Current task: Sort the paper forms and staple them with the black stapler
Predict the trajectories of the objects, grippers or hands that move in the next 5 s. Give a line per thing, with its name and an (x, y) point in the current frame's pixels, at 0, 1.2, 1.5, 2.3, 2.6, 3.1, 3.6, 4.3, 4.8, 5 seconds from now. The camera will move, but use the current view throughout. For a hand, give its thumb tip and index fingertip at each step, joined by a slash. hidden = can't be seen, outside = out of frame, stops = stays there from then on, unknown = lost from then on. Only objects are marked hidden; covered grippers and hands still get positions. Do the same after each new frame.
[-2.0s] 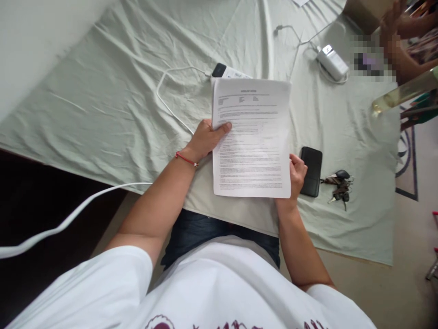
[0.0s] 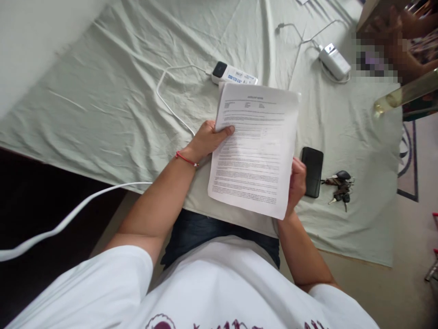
stack of printed paper forms: (253, 151) (255, 158) (253, 161) (254, 167) (253, 167) (256, 174) (252, 177) stops
left hand: (238, 127)/(237, 127) (242, 136)/(248, 135) (240, 130)/(246, 132) (244, 138)/(247, 138) (237, 122)/(240, 140) (240, 132)/(246, 136) (240, 120)/(239, 136) (240, 132)/(243, 132) (238, 119)/(235, 136) (242, 127)/(242, 136)
right hand: (287, 169)/(286, 157) (273, 167)/(276, 160) (272, 170)/(274, 161) (285, 163)/(284, 160) (284, 165)/(281, 162) (284, 171)/(283, 166) (281, 173)/(280, 167) (279, 169)/(277, 164) stops

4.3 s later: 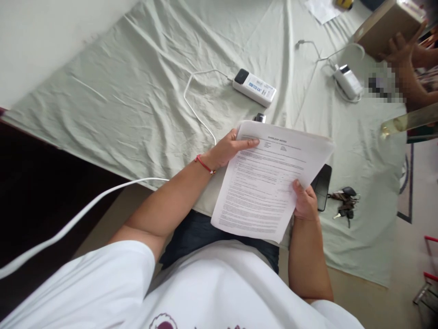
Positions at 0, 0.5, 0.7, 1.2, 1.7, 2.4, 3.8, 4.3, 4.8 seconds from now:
stack of printed paper forms: (264, 183) (265, 184) (266, 183) (267, 184) (271, 207) (264, 235) stops
left hand: (262, 141)/(261, 140) (260, 127)/(253, 143) (264, 136)/(260, 144) (260, 138)/(260, 140) (261, 162)/(263, 141) (254, 188)/(258, 165) (250, 189)/(248, 180) unknown
right hand: (292, 180)/(288, 174) (289, 181)/(286, 175) (290, 182)/(287, 174) (290, 184)/(288, 175) (299, 197)/(293, 188) (299, 212)/(292, 202) (251, 178)/(243, 182) (239, 180)/(236, 187) (242, 174)/(242, 181)

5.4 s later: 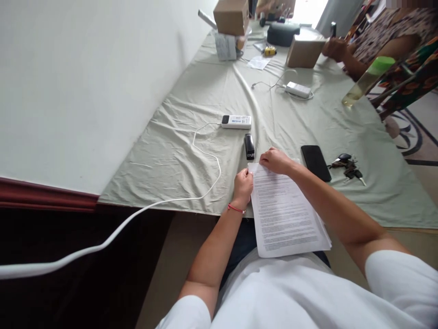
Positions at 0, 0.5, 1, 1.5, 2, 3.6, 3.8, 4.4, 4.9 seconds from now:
stack of printed paper forms: (284, 207) (280, 199) (278, 196) (276, 194) (277, 193) (271, 177) (263, 176) (267, 167) (278, 144)
left hand: (252, 173)/(254, 176) (244, 163)/(246, 167) (243, 162)/(247, 165) (243, 162)/(247, 166) (242, 160)/(245, 164) (238, 148)/(233, 153) (229, 148)/(226, 152) (250, 153)/(248, 152) (260, 152)/(257, 151)
right hand: (261, 160)/(260, 165) (259, 155)/(256, 160) (257, 153)/(253, 151) (260, 152)/(248, 151) (259, 151)/(248, 151) (293, 157)/(284, 156) (278, 160)/(271, 160) (284, 158)/(275, 159) (300, 146)/(293, 148)

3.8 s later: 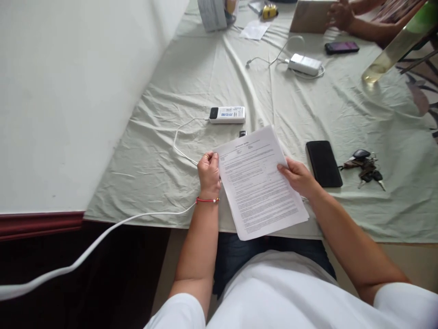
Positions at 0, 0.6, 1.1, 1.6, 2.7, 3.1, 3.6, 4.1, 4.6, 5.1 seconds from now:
stack of printed paper forms: (259, 184) (263, 175) (275, 151) (275, 157) (284, 210) (282, 212) (287, 217) (286, 218) stops
left hand: (218, 152)/(215, 155) (242, 160)/(241, 156) (252, 163)/(249, 158) (258, 188)/(252, 171) (244, 196)/(247, 194) (248, 197)/(248, 202) (254, 183)/(246, 166) (250, 180)/(249, 170) (246, 179)/(250, 175) (236, 174)/(249, 175)
right hand: (277, 166)/(270, 163) (284, 164)/(274, 163) (304, 156)/(295, 155) (302, 184)/(294, 165) (308, 205)/(294, 208) (312, 191)/(315, 203) (312, 192)/(312, 203) (310, 190)/(301, 189) (310, 190)/(301, 192) (308, 191)/(302, 194)

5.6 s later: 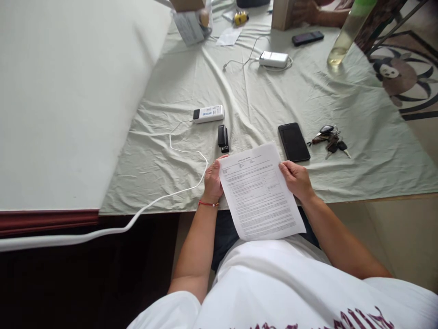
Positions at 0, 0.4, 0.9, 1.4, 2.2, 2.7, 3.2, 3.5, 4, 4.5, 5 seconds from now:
left hand: (218, 158)/(227, 157) (221, 159)/(226, 163) (223, 163)/(223, 156) (216, 161)/(224, 160) (221, 160)/(224, 163) (221, 161)/(226, 164) (216, 163)/(226, 165) (217, 164)/(227, 165) (220, 161)/(229, 163) (225, 160)/(224, 166) (222, 163)/(220, 167)

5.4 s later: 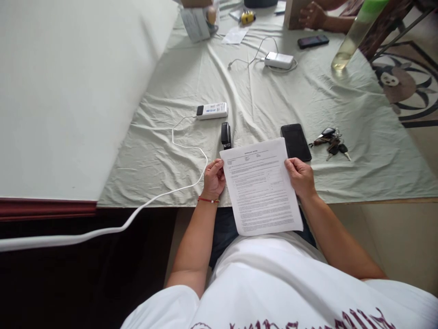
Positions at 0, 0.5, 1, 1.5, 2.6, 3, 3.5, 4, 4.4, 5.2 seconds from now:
stack of printed paper forms: (261, 186) (261, 186) (261, 185) (260, 185) (252, 181) (251, 179) (252, 184) (252, 182) (253, 180) (255, 175)
left hand: (224, 161)/(222, 166) (225, 159)/(222, 165) (227, 157)/(227, 164) (228, 157)/(230, 161) (221, 150)/(221, 155) (221, 150)/(221, 146) (219, 152)/(222, 152) (219, 150)/(220, 151) (216, 149)/(218, 152) (220, 144)/(223, 147)
right hand: (286, 161)/(284, 168) (286, 161)/(284, 168) (287, 160)/(285, 167) (286, 161)/(285, 168) (264, 139)/(266, 146) (265, 140)/(263, 132) (264, 140)/(262, 139) (264, 139)/(264, 140) (262, 138)/(261, 139) (265, 131)/(262, 128)

